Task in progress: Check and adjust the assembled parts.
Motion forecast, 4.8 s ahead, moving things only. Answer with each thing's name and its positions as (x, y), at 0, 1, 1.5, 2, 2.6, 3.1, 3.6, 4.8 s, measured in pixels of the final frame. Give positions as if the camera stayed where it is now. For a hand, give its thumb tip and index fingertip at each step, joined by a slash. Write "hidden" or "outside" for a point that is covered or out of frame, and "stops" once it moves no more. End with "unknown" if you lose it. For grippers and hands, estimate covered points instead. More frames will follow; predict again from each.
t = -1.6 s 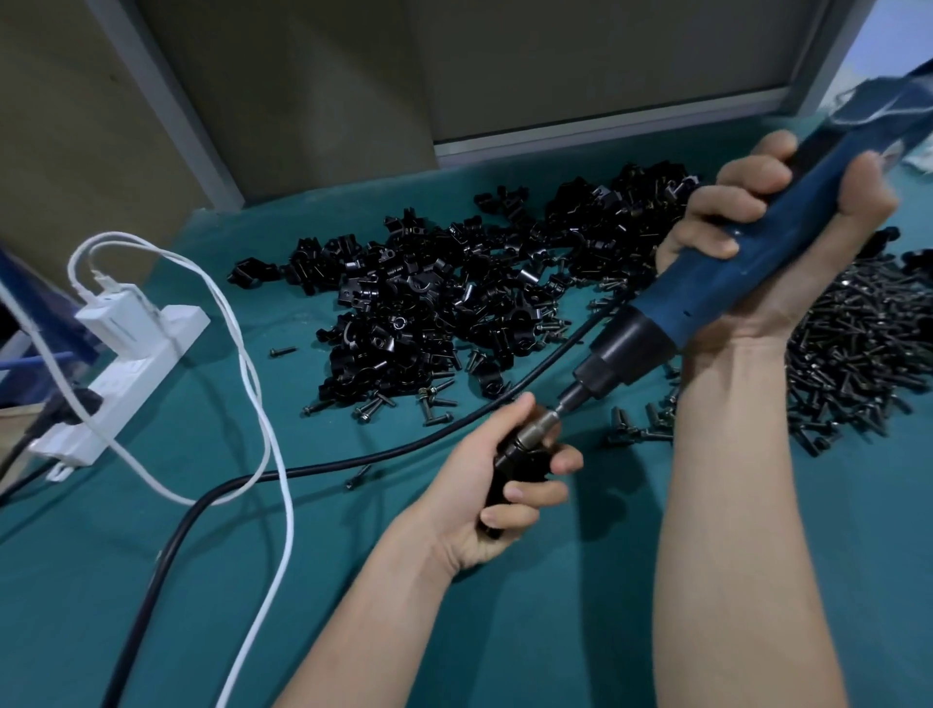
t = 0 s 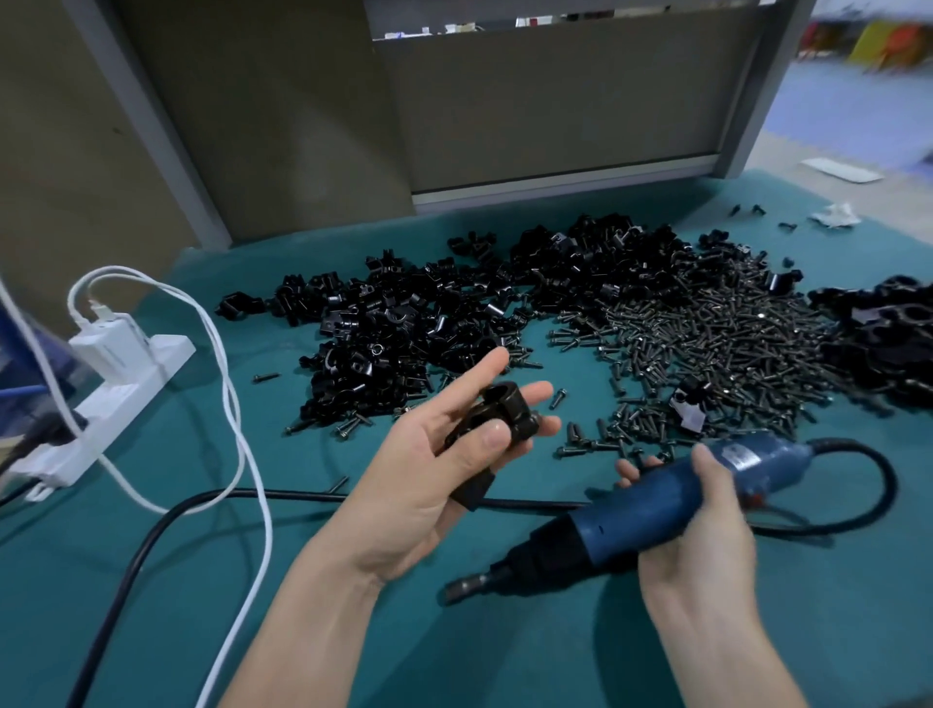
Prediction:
assembled black ring clamp: (493, 431) (598, 452) (591, 465) (587, 474) (581, 482) (597, 446) (578, 444) (401, 418)
left hand: (530, 438)/(514, 355) (580, 384)/(579, 444) (553, 405)/(552, 457) (542, 409)/(564, 459) (531, 417)/(556, 452) (599, 433)/(613, 440) (581, 446)/(603, 419) (421, 393)/(425, 376)
right hand: (684, 447)/(669, 448) (572, 488)/(596, 388) (572, 483)/(578, 395) (570, 525)/(577, 400) (571, 507)/(569, 443) (597, 472)/(592, 423) (571, 451)/(583, 415) (535, 358)/(521, 348)

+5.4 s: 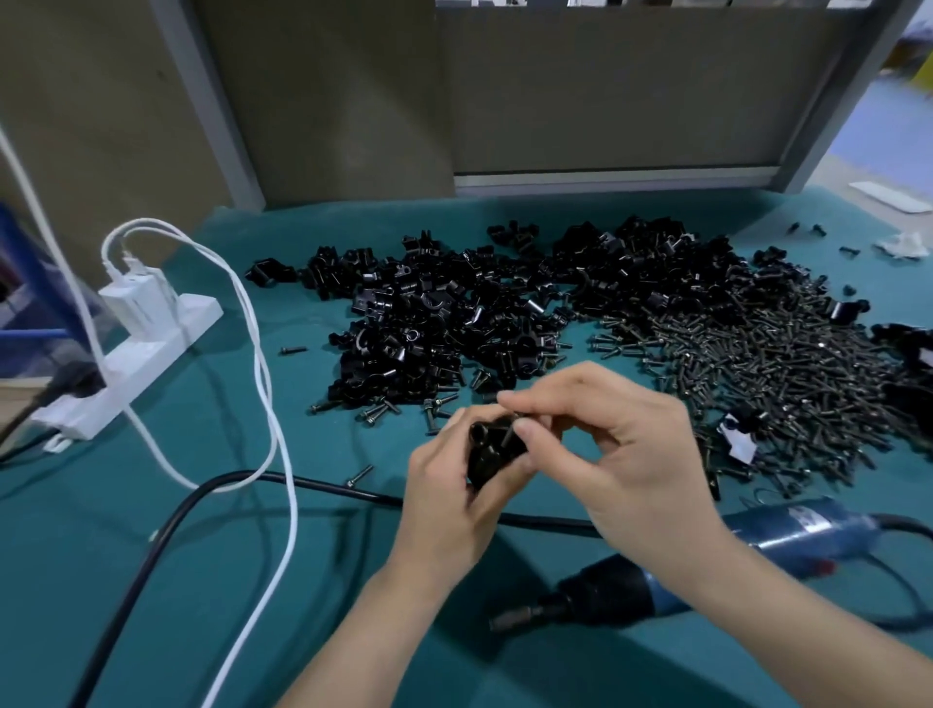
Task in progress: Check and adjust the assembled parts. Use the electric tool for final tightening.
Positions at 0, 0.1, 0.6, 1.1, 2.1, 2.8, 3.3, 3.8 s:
blue electric screwdriver: (729, 555) (729, 555) (729, 555) (729, 555) (785, 518) (750, 381) (716, 248) (730, 239)
assembled black ring clamp: (493, 451) (490, 454) (487, 454) (508, 463) (609, 437) (472, 424) (475, 430) (477, 434)
small metal screw: (507, 434) (505, 438) (504, 446) (537, 432) (608, 401) (484, 421) hidden hidden
left hand: (542, 435)/(532, 415) (544, 437)/(536, 423) (537, 446)/(522, 426) (568, 455)/(563, 446) (682, 431)/(697, 446) (512, 416)/(502, 400) (519, 425)/(515, 411) (519, 432)/(515, 417)
right hand: (515, 421)/(495, 397) (513, 420)/(494, 396) (519, 452)/(483, 419) (857, 546)/(851, 527) (773, 434)/(763, 421) unknown

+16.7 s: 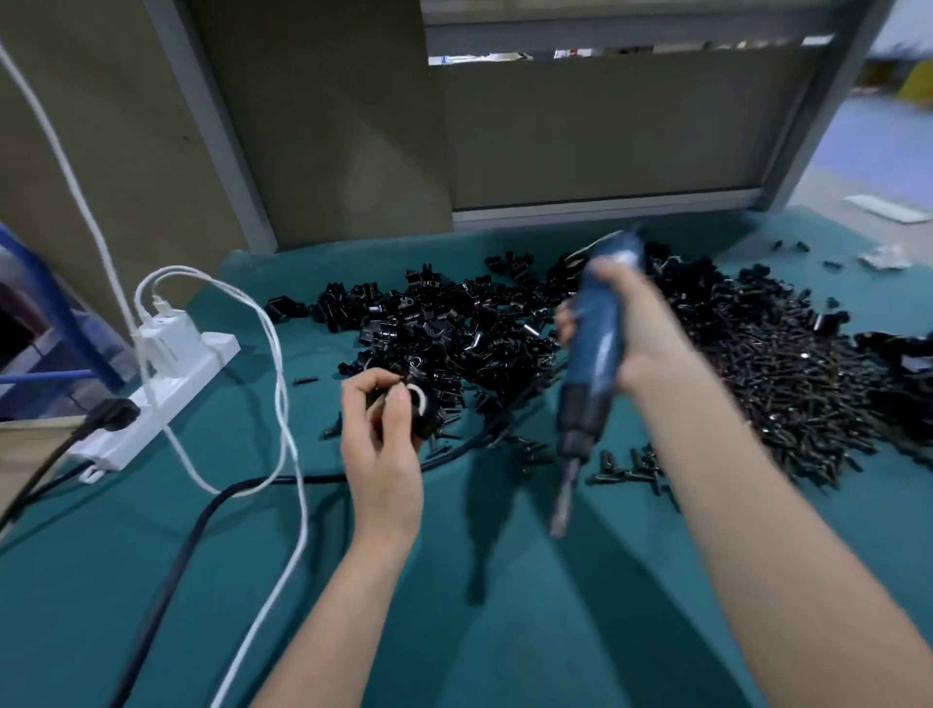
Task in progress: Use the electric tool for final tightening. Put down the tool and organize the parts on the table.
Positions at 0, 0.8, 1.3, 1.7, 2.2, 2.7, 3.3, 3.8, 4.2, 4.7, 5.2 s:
blue electric screwdriver: (592, 358) (551, 432) stops
assembled black ring clamp: (410, 409) (497, 435) (514, 456) (526, 466) (739, 453) outside stops
black clamp body: hidden (728, 447) (728, 447) (728, 447) (728, 447) (728, 447) (748, 385) (761, 379) (760, 402) (720, 430) (713, 433)
black clamp cap: hidden hidden hidden hidden hidden hidden hidden hidden (663, 348) (660, 419) (660, 428)
left hand: (395, 390)/(405, 387) (512, 428)/(495, 389) (549, 458)/(517, 425) (566, 465)/(543, 453) (544, 451)/(568, 429) (562, 460)/(562, 403) (589, 330)/(607, 312) (651, 317)/(671, 299) (661, 335)/(678, 332) (661, 453)/(658, 385) (687, 470)/(661, 400)
right hand: (580, 263)/(572, 289) (502, 380)/(536, 443) (535, 407)/(571, 464) (545, 421)/(587, 473) (780, 439)/(796, 480) outside (716, 367)/(714, 367) (746, 375)/(740, 354) (740, 387)/(746, 379) (700, 417)/(688, 406) (694, 419)/(683, 406)

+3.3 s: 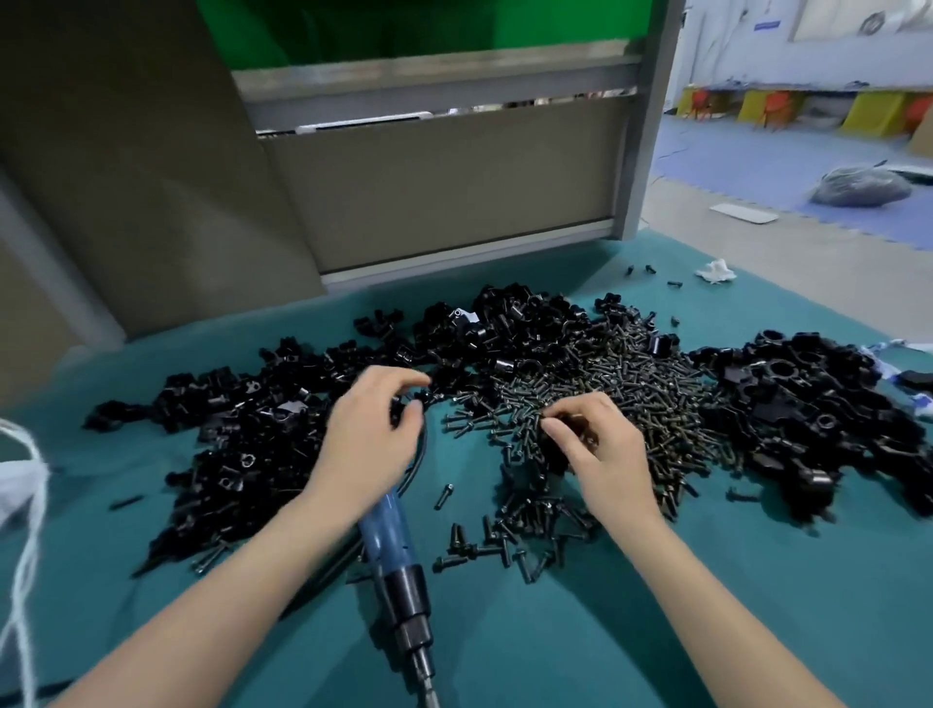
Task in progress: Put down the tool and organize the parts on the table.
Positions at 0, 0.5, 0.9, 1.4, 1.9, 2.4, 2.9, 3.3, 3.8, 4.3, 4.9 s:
black clamp body: (566, 438) (579, 429) (567, 461) (509, 511) (501, 518) (492, 527) (495, 535) (492, 538) (501, 528) (544, 554) (560, 565)
black clamp cap: hidden hidden (491, 409) (477, 495) (468, 512) (458, 527) (464, 537) (467, 541) (474, 536) (517, 555) (531, 565)
left hand: (414, 402)/(432, 380) (509, 363)/(526, 342) (485, 397)/(503, 391) (483, 532)/(471, 459) (496, 554)/(468, 478) (497, 564)/(460, 484) (512, 573)/(468, 493) (513, 569)/(471, 488) (523, 569)/(480, 484) (537, 576)/(526, 493) (549, 594)/(536, 519)
right hand: (546, 419)/(542, 420) (572, 424)/(569, 401) (556, 443)/(565, 432) (505, 491)/(493, 482) (498, 495)/(485, 485) (488, 517)/(478, 506) (482, 528)/(480, 508) (477, 529)/(472, 505) (473, 527)/(467, 493) (537, 562)/(532, 526) (552, 576)/(536, 539)

